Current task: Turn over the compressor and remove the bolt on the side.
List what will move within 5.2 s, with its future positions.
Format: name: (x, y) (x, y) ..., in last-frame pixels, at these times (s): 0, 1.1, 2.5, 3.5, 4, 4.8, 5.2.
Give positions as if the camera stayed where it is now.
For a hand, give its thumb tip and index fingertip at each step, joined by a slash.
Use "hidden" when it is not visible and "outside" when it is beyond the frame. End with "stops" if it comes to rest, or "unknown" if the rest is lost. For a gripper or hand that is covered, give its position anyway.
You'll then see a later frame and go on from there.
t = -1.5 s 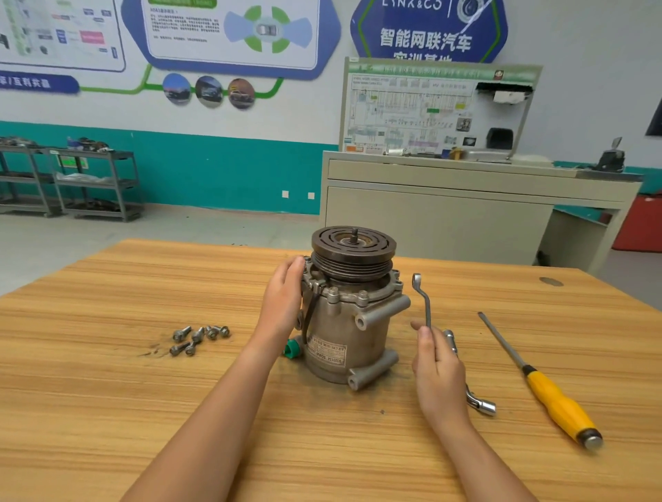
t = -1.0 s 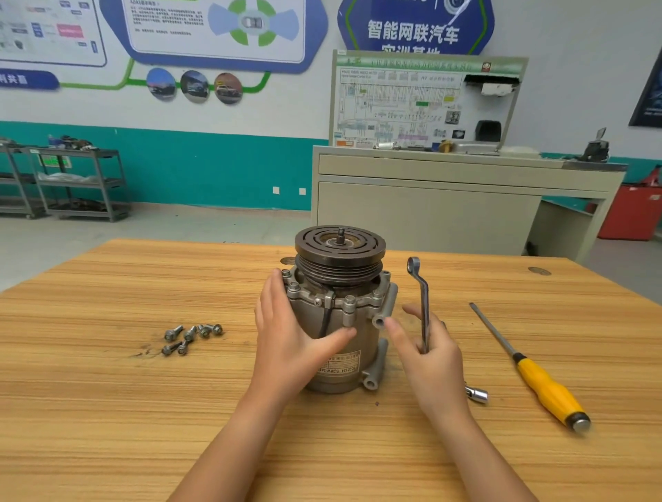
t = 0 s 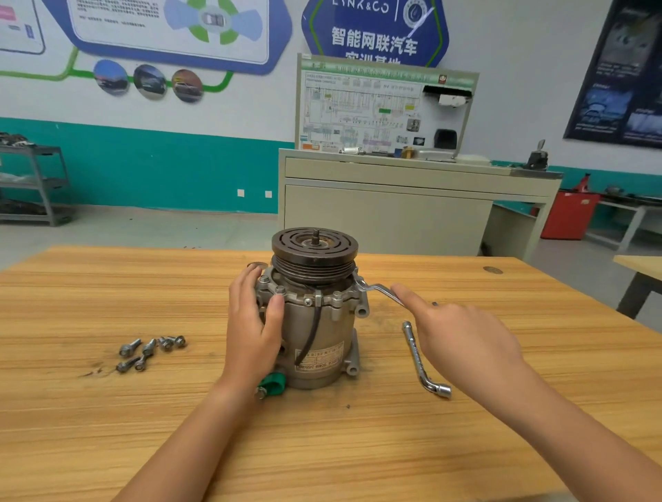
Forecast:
silver offset ring wrench: (403, 303) (386, 267) (378, 260) (385, 287) (393, 283) (414, 282) (387, 285)
left hand: (276, 291)/(260, 260) (282, 304)/(257, 267) (284, 314)/(259, 272) (282, 311)/(259, 271) stops
right hand: (430, 313)/(386, 265) (390, 261)/(372, 246) (391, 261)/(376, 254) (428, 301)/(379, 260) (412, 281)/(371, 252) (418, 291)/(399, 267) (416, 290)/(398, 283)

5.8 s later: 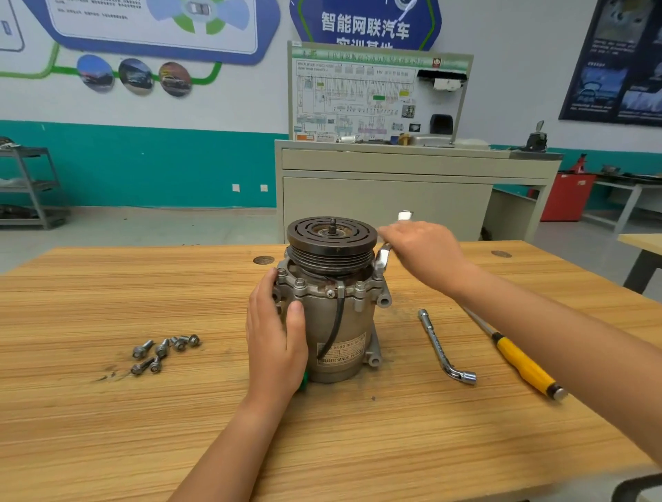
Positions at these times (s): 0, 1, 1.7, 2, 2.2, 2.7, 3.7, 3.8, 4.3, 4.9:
silver offset ring wrench: (388, 245) (406, 276) (392, 235) (414, 287) (398, 288) (380, 287) (393, 282) (399, 279) (390, 254) (410, 280)
left hand: (295, 301)/(276, 263) (295, 301)/(272, 264) (294, 303)/(275, 263) (295, 302)/(276, 264) (296, 301)/(275, 265) (303, 302)/(277, 263) (364, 314)/(285, 263) (364, 315)/(285, 263) (358, 314)/(283, 262) (355, 313)/(280, 268)
right hand: (392, 237)/(376, 227) (432, 285)/(415, 258) (392, 235)/(384, 216) (421, 294)/(403, 277) (431, 296)/(402, 283) (421, 303)/(403, 281) (429, 283)/(402, 259) (421, 282)/(405, 264) (403, 255)/(390, 239) (449, 288)/(421, 269)

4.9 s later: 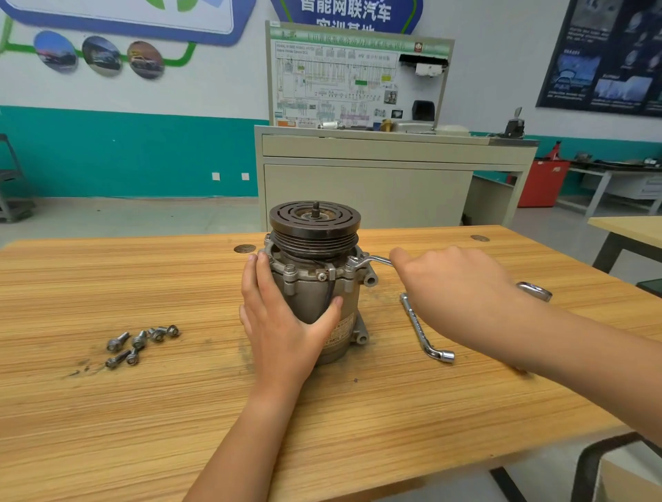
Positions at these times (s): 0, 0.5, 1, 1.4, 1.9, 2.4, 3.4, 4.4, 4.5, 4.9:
silver offset ring wrench: (390, 262) (384, 248) (424, 215) (384, 265) (378, 264) (374, 245) (392, 252) (402, 255) (396, 253) (386, 237)
right hand: (427, 269)/(400, 251) (404, 243)/(391, 238) (423, 231)/(412, 208) (422, 268)/(391, 256) (405, 268)/(372, 235) (400, 242)/(377, 234) (423, 261)/(412, 261) (435, 258)/(413, 252) (430, 256)/(411, 251) (404, 232)/(394, 231)

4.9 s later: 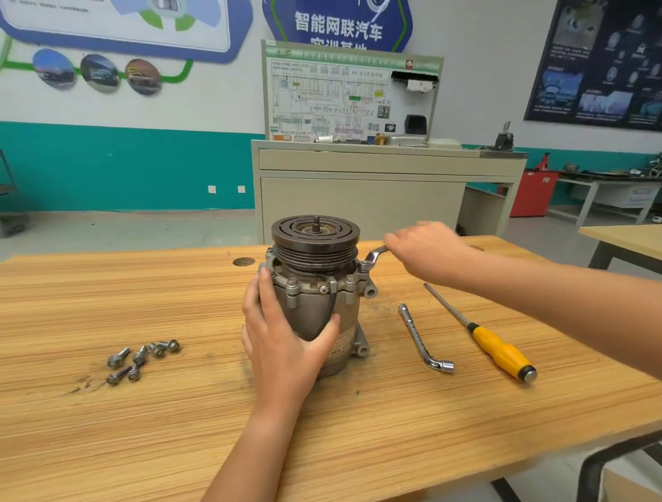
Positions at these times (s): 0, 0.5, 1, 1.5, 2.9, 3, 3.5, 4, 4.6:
silver offset ring wrench: (384, 249) (416, 251) (393, 262) (398, 212) (396, 257) (378, 247) (415, 245) (386, 260) (383, 249)
right hand: (402, 245)/(392, 243) (416, 254)/(409, 247) (416, 265)/(405, 261) (390, 217)/(385, 210) (418, 250)/(415, 257) (396, 236)/(388, 239) (421, 249)/(413, 241) (420, 267)/(402, 258) (401, 239)/(391, 238)

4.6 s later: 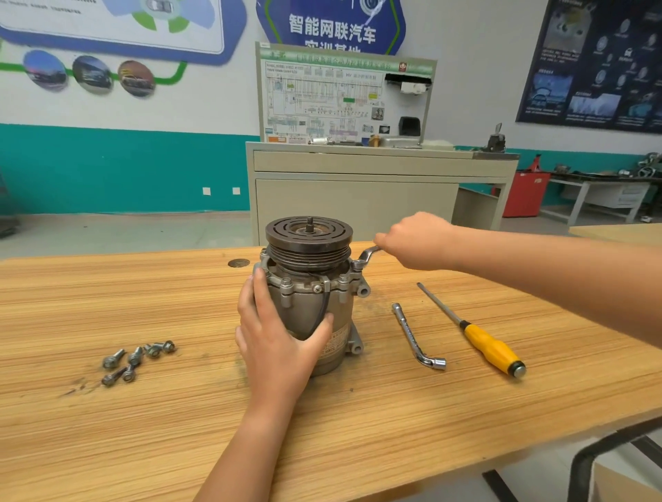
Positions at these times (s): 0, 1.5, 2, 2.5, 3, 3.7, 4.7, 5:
silver offset ring wrench: (376, 248) (354, 236) (399, 253) (391, 260) (386, 214) (380, 263) (390, 258) (371, 263)
right hand: (394, 239)/(384, 238) (363, 230)/(341, 223) (431, 262)/(399, 241) (415, 262)/(409, 266) (399, 220)/(390, 212) (413, 267)/(378, 236) (422, 272)/(392, 247) (407, 273)/(366, 245)

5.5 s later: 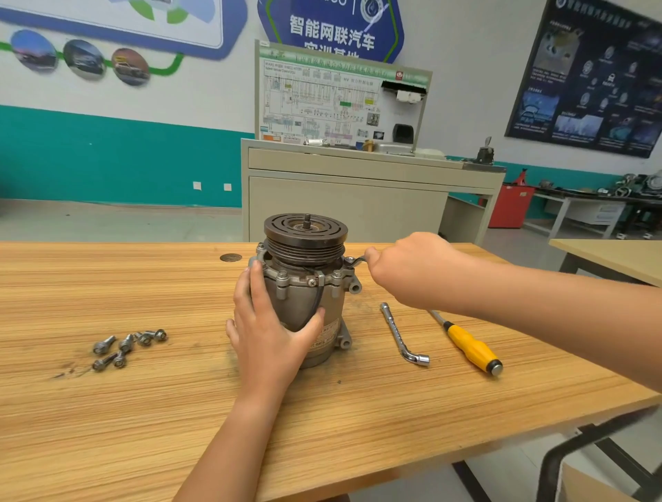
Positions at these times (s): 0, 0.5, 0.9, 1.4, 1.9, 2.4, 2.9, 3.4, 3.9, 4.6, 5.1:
silver offset ring wrench: (365, 259) (356, 242) (385, 250) (373, 261) (353, 244) (382, 262) (379, 254) (395, 204) (372, 253) (374, 257) (379, 256)
right hand: (394, 261)/(372, 254) (365, 234)/(352, 232) (404, 261)/(386, 248) (396, 265)/(385, 264) (351, 236)/(343, 231) (409, 266)/(391, 255) (401, 253)/(388, 251) (390, 214)/(387, 205) (402, 266)/(380, 251) (394, 263)/(391, 266) (403, 259)/(392, 256)

